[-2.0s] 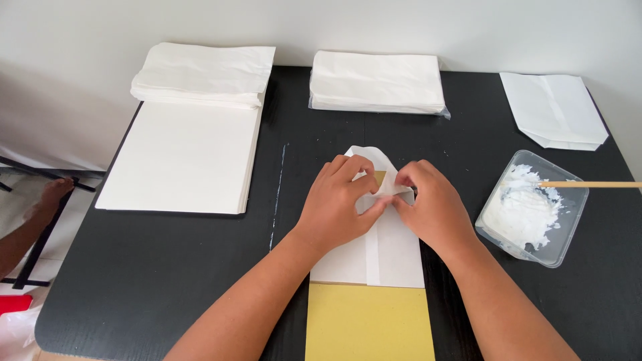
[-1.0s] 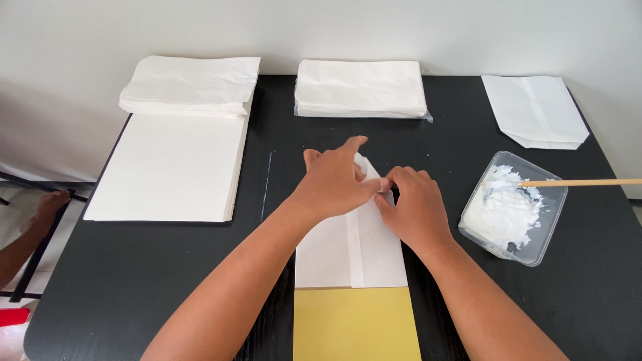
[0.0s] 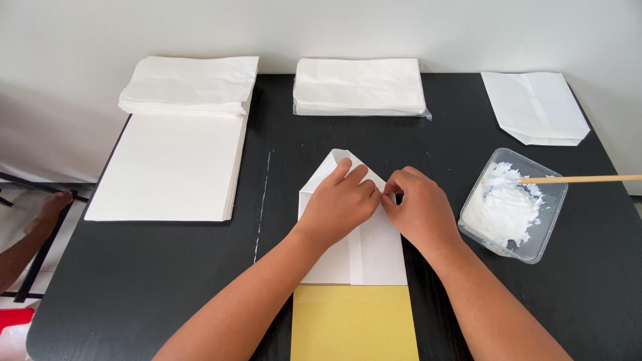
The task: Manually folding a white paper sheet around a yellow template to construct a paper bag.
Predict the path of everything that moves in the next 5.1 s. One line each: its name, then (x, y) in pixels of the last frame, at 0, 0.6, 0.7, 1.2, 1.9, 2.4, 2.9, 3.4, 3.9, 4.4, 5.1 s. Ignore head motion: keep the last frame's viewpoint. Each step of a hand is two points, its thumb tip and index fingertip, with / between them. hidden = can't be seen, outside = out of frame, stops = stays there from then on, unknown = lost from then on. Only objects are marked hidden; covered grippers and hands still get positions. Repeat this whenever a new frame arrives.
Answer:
yellow cardboard template: (353, 323) (351, 324) (352, 323) (349, 324) (362, 325) (370, 324) (369, 321) (368, 324) stops
left hand: (349, 204)/(361, 200) (348, 211)/(355, 186) (324, 211)/(329, 184) (331, 202)/(336, 205) (341, 223)/(345, 189) (352, 245)/(343, 185) (367, 249)/(350, 190) (351, 230)/(356, 210) (348, 235)/(354, 227) (353, 247)/(359, 236) (344, 223)/(340, 182)
right hand: (385, 197)/(388, 197) (392, 206)/(387, 205) (394, 206)/(387, 207) (381, 203)/(383, 201) (390, 220)/(376, 200) (379, 236)/(376, 200) (373, 235)/(375, 200) (369, 241)/(359, 206) (368, 241)/(359, 210) (369, 234)/(363, 213) (365, 232)/(360, 211)

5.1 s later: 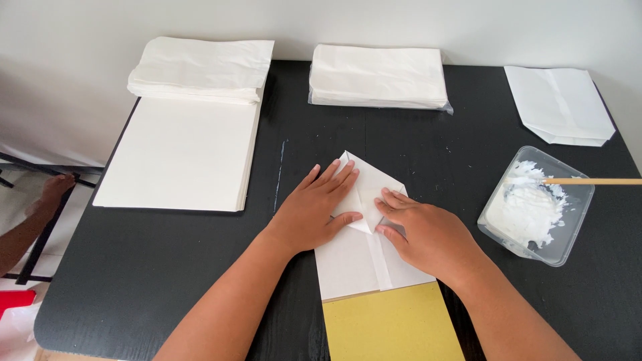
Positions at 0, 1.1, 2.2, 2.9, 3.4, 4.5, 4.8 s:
white folded paper bag: (369, 226) (370, 225) (372, 233) (365, 226) (367, 225) (377, 224) (385, 229)
left hand: (361, 218)/(357, 176) (365, 225)/(360, 175) (379, 217)/(366, 166) (345, 199)/(352, 166) (360, 213)/(364, 172) (389, 232)/(375, 225) (388, 235)/(379, 233)
right hand: (384, 228)/(377, 206) (385, 230)/(377, 206) (382, 245)/(382, 230) (371, 262)/(367, 236) (380, 242)/(377, 212) (389, 226)/(392, 200) (391, 220)/(396, 198)

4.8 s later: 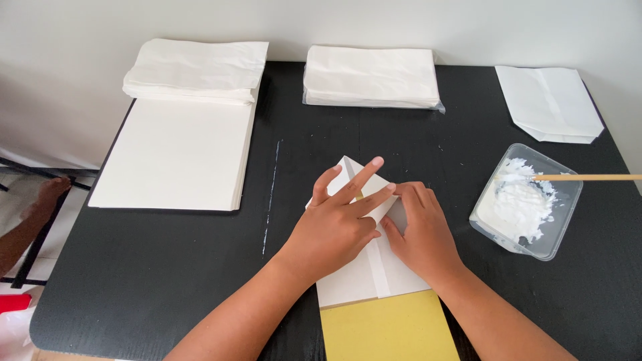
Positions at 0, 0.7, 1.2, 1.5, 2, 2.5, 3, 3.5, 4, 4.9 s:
white folded paper bag: (378, 227) (387, 215) (380, 215) (373, 213) (366, 217) stops
yellow cardboard template: (383, 329) (381, 322) (380, 320) (379, 320) (378, 321) (378, 324) (368, 326) (367, 324) (366, 322) (368, 316)
left hand: (381, 232)/(372, 231) (402, 248)/(379, 213) (371, 222)/(373, 206) (369, 217)/(371, 202) (354, 204)/(353, 174) (360, 200)/(355, 167) (364, 192)/(354, 159) (363, 187)/(351, 155) (354, 181)/(350, 154) (362, 172)/(369, 147)
right hand: (385, 218)/(389, 196) (398, 207)/(397, 188) (391, 222)/(385, 207) (384, 225)/(378, 220) (387, 237)/(375, 226) (385, 243)/(375, 217) (386, 247)/(376, 229) (376, 250)/(365, 214) (367, 269)/(365, 218) (370, 246)/(368, 220)

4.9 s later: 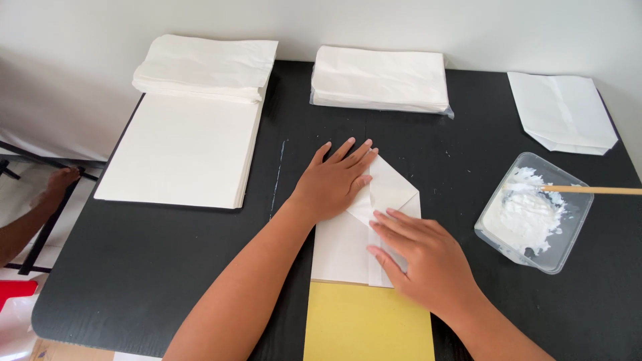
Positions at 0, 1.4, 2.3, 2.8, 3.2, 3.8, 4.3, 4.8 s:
left hand: (367, 176)/(375, 151) (374, 180)/(373, 153) (371, 179)/(372, 147) (372, 181)/(372, 146) (373, 181)/(373, 147) (365, 192)/(376, 165) (366, 197)/(373, 186) (372, 189)/(372, 182)
right hand: (372, 252)/(371, 225) (355, 241)/(358, 210) (353, 268)/(363, 230) (364, 257)/(367, 223) (364, 273)/(368, 247) (358, 270)/(366, 225) stops

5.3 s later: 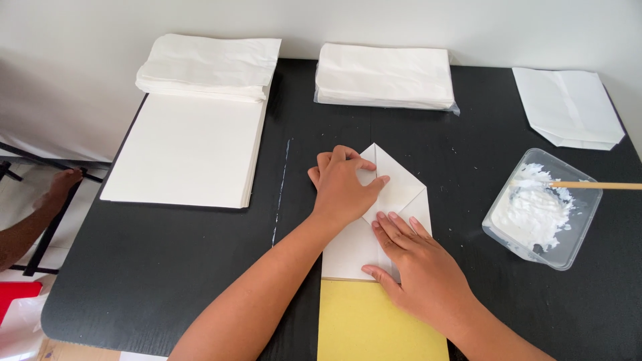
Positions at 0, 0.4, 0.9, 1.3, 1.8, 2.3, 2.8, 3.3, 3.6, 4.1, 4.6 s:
left hand: (387, 179)/(376, 173) (379, 179)/(380, 167) (367, 181)/(394, 179) (362, 174)/(392, 180) (367, 172)/(390, 181) (371, 167)/(382, 181) (380, 181)/(384, 161) (367, 172)/(379, 153) (367, 171)/(374, 151) (383, 189)/(392, 160) (383, 189)/(391, 158)
right hand: (363, 270)/(370, 223) (364, 271)/(371, 222) (367, 262)/(384, 209) (367, 259)/(382, 207) (368, 258)/(381, 204) (369, 255)/(382, 201) (370, 255)/(380, 207) (371, 253)/(370, 210) (366, 258)/(367, 211) (363, 281)/(368, 226) (365, 280)/(374, 245)

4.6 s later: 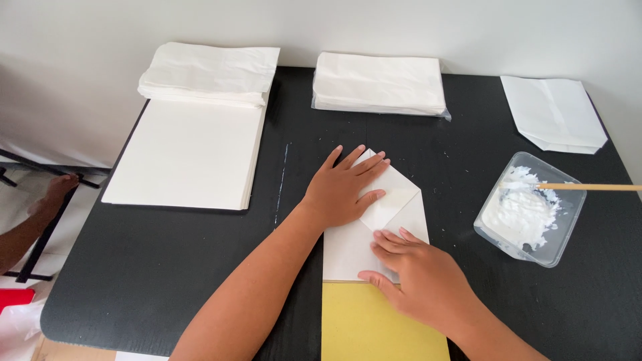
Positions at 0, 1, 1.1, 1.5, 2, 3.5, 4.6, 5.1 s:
right hand: (364, 279)/(372, 246) (372, 263)/(375, 248) (380, 242)/(380, 230) (378, 254)/(379, 241) (373, 247)/(373, 214) (371, 258)/(368, 225) stops

